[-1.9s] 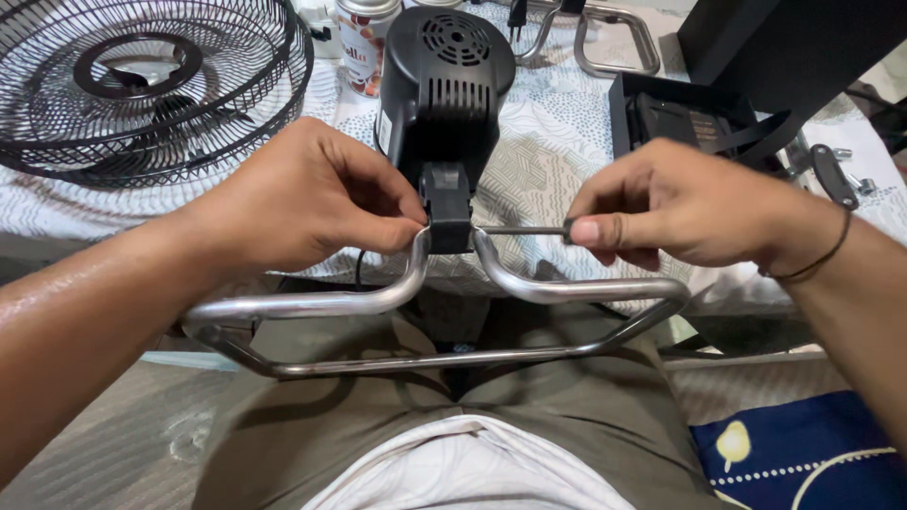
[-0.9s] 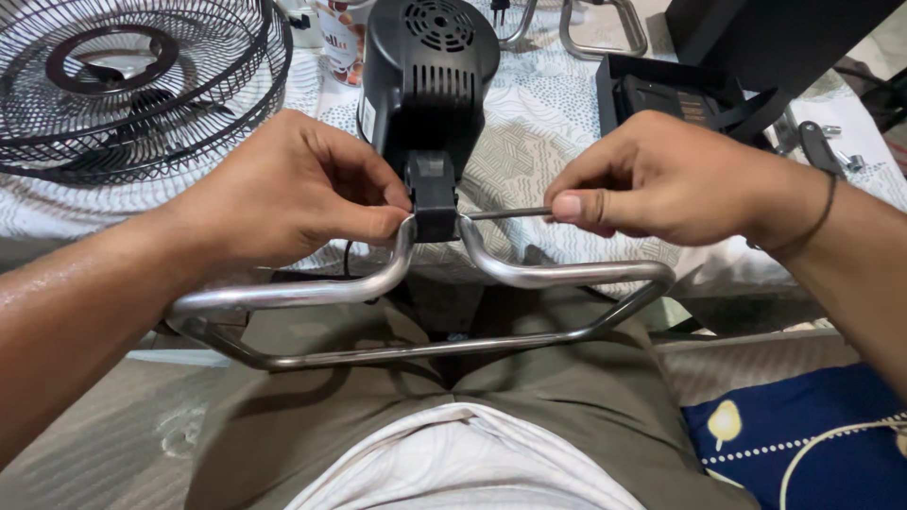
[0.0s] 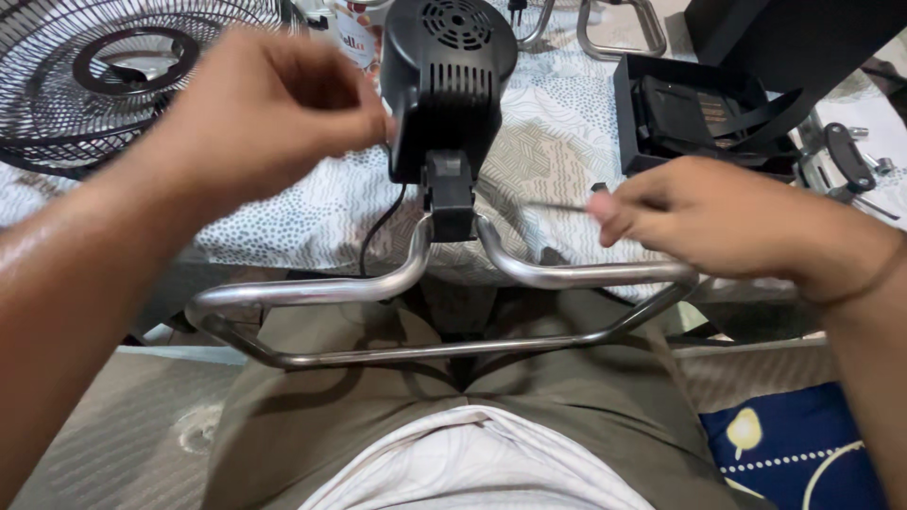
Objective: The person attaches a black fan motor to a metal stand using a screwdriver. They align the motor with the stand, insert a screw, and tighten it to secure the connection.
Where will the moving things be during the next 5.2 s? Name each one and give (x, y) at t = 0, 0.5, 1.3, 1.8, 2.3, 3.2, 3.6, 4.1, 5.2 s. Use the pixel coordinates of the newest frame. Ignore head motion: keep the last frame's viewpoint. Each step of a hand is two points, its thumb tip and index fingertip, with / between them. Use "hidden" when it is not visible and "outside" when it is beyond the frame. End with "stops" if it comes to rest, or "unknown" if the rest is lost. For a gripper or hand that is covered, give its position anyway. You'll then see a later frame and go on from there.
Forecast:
black fan motor: (446, 79) (455, 78) (459, 61) (470, 64) (470, 48) (442, 73) (439, 75) (448, 82) (470, 41)
chrome tubular fan stand: (446, 300) (449, 293) (454, 266) (482, 214) (526, 158) (500, 133) (479, 114) (518, 128) (559, 184)
black-handled screwdriver: (601, 208) (688, 232) (678, 212) (769, 125) (770, 51) (696, 159) (644, 151) (750, 142) (558, 108)
small black rubber foot: hidden (625, 202) (625, 202) (625, 202) (625, 202) hidden hidden (685, 132) (492, 128)
left hand: (395, 121)/(387, 116) (446, 145)/outside (453, 121)/outside (264, 154)/(300, 178) (343, 54)/(379, 91) (274, 47)/(330, 90) (232, 39)/(283, 81) (339, 54)/(399, 91) (446, 95)/(470, 150)
right hand: (588, 214)/(600, 236) (658, 268)/(668, 282) (655, 232)/(650, 251) (731, 113)/(705, 162) (737, 29)/(706, 81) (655, 192)/(645, 177) (610, 195)/(635, 191) (735, 146)/(717, 124) (512, 133)/(505, 102)

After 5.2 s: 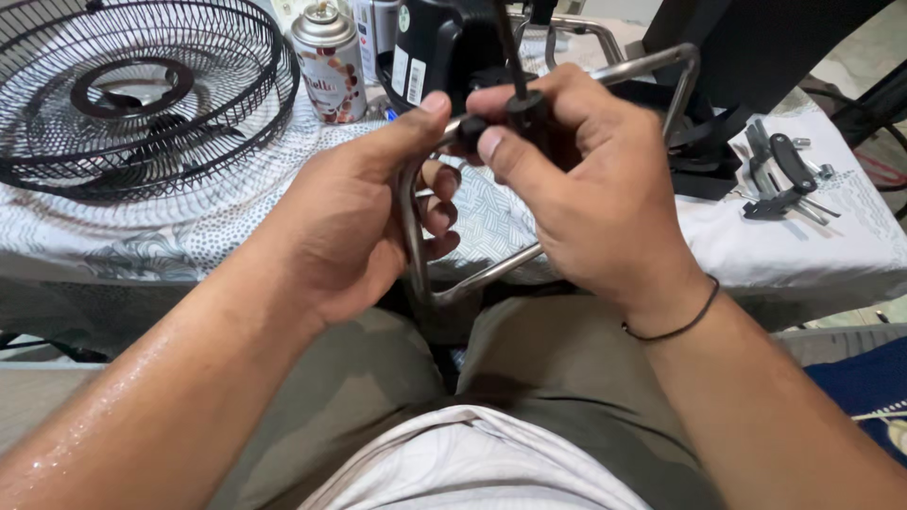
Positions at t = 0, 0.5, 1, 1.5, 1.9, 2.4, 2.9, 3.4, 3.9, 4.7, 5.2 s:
black fan motor: (448, 54) (451, 63) (448, 72) (449, 78) (447, 79) (445, 78) (452, 79) (448, 90) (443, 95) (440, 96) (434, 96)
chrome tubular fan stand: (531, 177) (543, 183) (550, 182) (550, 184) (547, 184) (546, 184) (546, 185) (547, 184) (538, 186) stops
black-handled screwdriver: (527, 111) (538, 156) (549, 257) (555, 288) (547, 285) (560, 268) (545, 282) (552, 274) (544, 272) (533, 282) (538, 276)
small black rubber foot: (472, 133) (471, 159) (461, 164) (457, 172) (457, 171) (457, 175) (460, 177) (461, 174) (453, 172) stops
left hand: (429, 101)/(452, 151) (443, 141)/(469, 164) (442, 162)/(462, 189) (439, 158)/(457, 177) (436, 158)/(454, 175) (443, 161)/(448, 177) (444, 158)/(453, 182) (441, 157)/(453, 181) (435, 150)/(440, 177) (435, 157)/(446, 178) (431, 159)/(446, 178)
right hand: (488, 134)/(480, 107) (491, 167)/(491, 157) (566, 281)/(538, 247) (576, 310)/(552, 269) (565, 311)/(547, 272) (563, 305)/(565, 259) (565, 292)/(552, 295) (544, 298)/(550, 294) (542, 281)/(525, 274) (541, 287)/(537, 307) (540, 287)/(532, 313)

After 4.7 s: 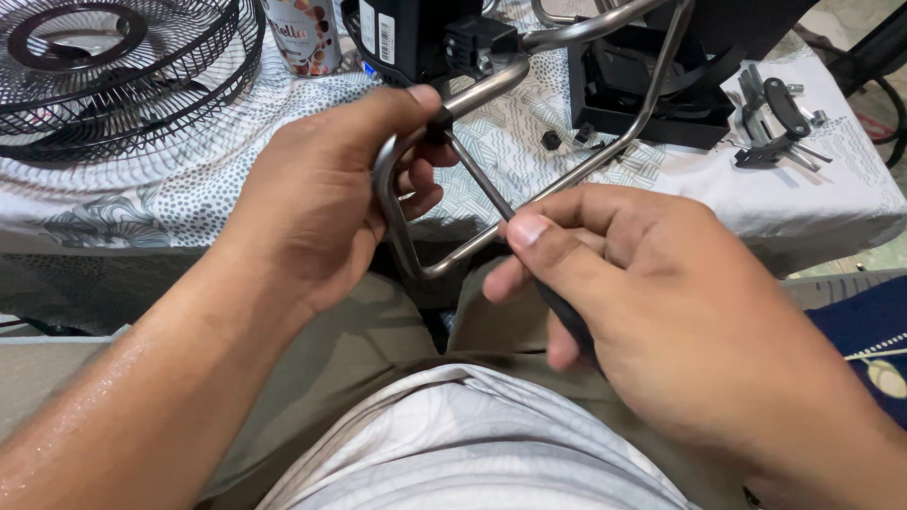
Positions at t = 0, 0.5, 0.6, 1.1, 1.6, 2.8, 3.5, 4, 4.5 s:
black fan motor: (417, 34) (411, 35) (412, 36) (415, 32) (405, 36) (402, 46) (411, 41) (430, 2) (413, 15)
black-handled screwdriver: (522, 238) (526, 231) (522, 238) (518, 223) (517, 232) (520, 249) (539, 261) (639, 162) (569, 134)
small black rubber foot: (439, 123) (435, 128) (435, 129) (440, 134) (435, 142) (432, 148) (427, 166) (419, 164) hidden
left hand: (414, 103)/(427, 129) (410, 106)/(427, 129) (412, 107)/(425, 126) (419, 113)/(432, 131) (412, 121)/(426, 139) (420, 120)/(430, 154) (410, 134)/(429, 159) (526, 83)/(512, 143) (492, 86)/(524, 134)
right hand: (530, 242)/(525, 264) (528, 242)/(521, 269) (526, 212)/(496, 256) (524, 242)/(519, 258) (521, 261)/(507, 252) (532, 217)/(482, 236) (542, 223)/(484, 267) (614, 180)/(620, 170) (539, 144)/(566, 133)

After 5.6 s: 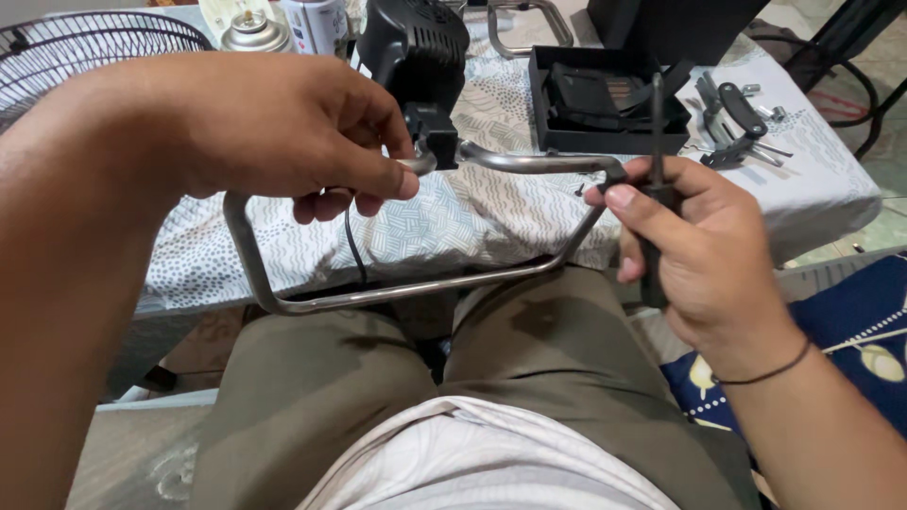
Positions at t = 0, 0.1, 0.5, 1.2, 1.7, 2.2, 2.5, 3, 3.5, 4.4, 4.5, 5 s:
black fan motor: (414, 57) (415, 57) (377, 59) (379, 79) (377, 67) (374, 76) (372, 79) (368, 80) (367, 75) (368, 83) (368, 84) (365, 90)
chrome tubular fan stand: (428, 227) (430, 228) (437, 252) (446, 243) stops
black-handled screwdriver: (656, 193) (656, 196) (636, 206) (628, 198) (625, 197) (620, 277) (611, 283) (614, 286) (633, 271) (622, 272) (617, 273) (607, 278)
small black rubber foot: (614, 176) (614, 173) (599, 179) (574, 181) (565, 182) (556, 183) (556, 182) (557, 183) (558, 179) (554, 179) (556, 178) (548, 182)
left hand: (417, 192)/(392, 193) (417, 192)/(385, 188) (500, 228)/(504, 167) (550, 184)/(551, 187) (596, 163)/(559, 202) (573, 162)/(552, 200) (570, 155)/(551, 195) (567, 153)/(554, 193) (567, 152)/(553, 193) (546, 198)/(553, 166) (550, 195)/(551, 165) (545, 173)/(544, 174)
right hand: (626, 193)/(628, 181) (622, 188)/(624, 176) (602, 195)/(609, 183) (581, 194)/(585, 185) (585, 182)/(581, 186) (615, 292)/(603, 251) (600, 298)/(607, 252) (603, 300)/(597, 250) (610, 294)/(621, 240) (636, 242)/(583, 266) (623, 250)/(594, 276) (619, 257)/(580, 280)

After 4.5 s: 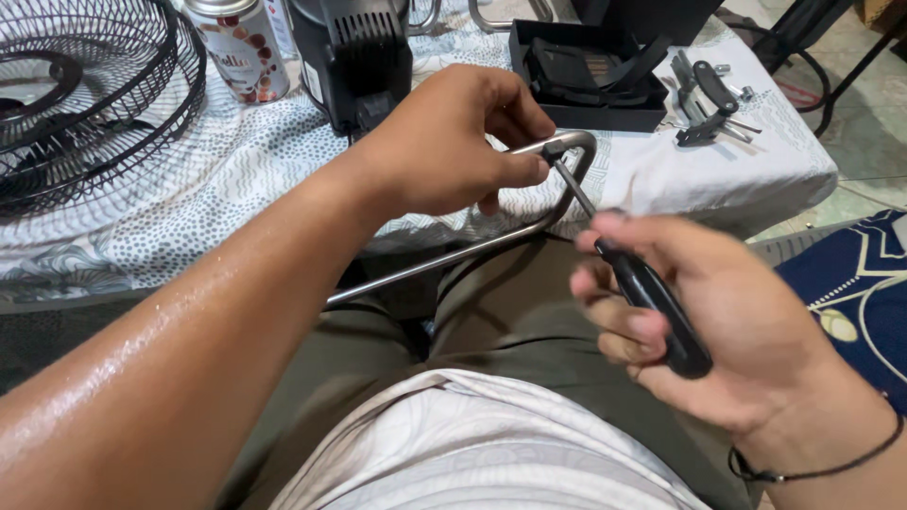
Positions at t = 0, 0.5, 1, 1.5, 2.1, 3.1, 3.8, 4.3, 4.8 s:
black fan motor: (354, 51) (351, 57) (354, 54) (354, 55) (351, 62) (359, 71) (362, 58) (365, 59) (365, 46)
chrome tubular fan stand: (439, 215) (436, 215) (438, 214) (437, 211) (432, 216) (444, 212) (439, 222) (437, 223) (407, 230)
black-handled screwdriver: (612, 246) (602, 252) (598, 256) (610, 240) (588, 255) (598, 256) (577, 250) (596, 273) (689, 179)
small black rubber foot: (553, 150) (546, 153) (548, 159) (546, 156) (544, 165) hidden hidden hidden (547, 168)
left hand: (544, 169)/(543, 140) (539, 147)/(536, 149) (554, 148)/(534, 157) (551, 142)/(532, 153) (541, 155)/(533, 155) (541, 163)/(540, 151) (587, 166)/(543, 209) (585, 170)/(546, 212) (408, 161)/(397, 116)
right hand: (619, 224)/(588, 251) (614, 230)/(575, 255) (609, 220)/(561, 255) (621, 214)/(585, 239) (599, 233)/(567, 252) (599, 223)/(571, 244) (567, 255)/(547, 257) (595, 244)/(542, 252) (641, 194)/(646, 205)

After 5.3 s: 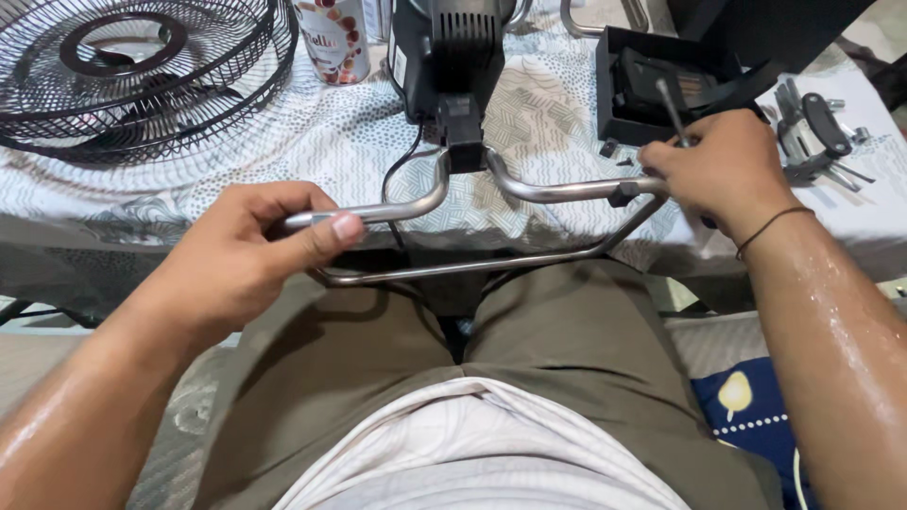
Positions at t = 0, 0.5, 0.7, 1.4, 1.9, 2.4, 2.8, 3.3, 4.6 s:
black fan motor: (448, 51) (421, 17) (429, 26) (425, 40) (431, 29) (410, 58) (409, 42) (409, 73) (438, 17)
chrome tubular fan stand: (468, 227) (494, 123) (487, 129) (511, 179) (549, 134) (449, 133) (487, 109) (498, 106) (577, 113)
black-handled screwdriver: (686, 142) (716, 171) (655, 201) (640, 213) (850, 91) (792, 110) (757, 54) (770, 54) (812, 84)
small black rubber foot: (622, 193) (595, 134) (585, 114) (556, 53) (437, 111) (300, 178) (386, 215) (407, 263) hidden
left hand: (355, 223)/(347, 248) (313, 69)/(319, 126) (347, 85)/(346, 128) outside outside (356, 40)/(415, 51) (375, 53)/(411, 106) outside/(392, 50) (477, 77)/(508, 105)
right hand: (645, 157)/(671, 163) (696, 145)/(685, 149) (660, 160)/(635, 168) (670, 147)/(620, 160) outside/(854, 49) (765, 25)/(756, 48) outside outside outside/(779, 8)

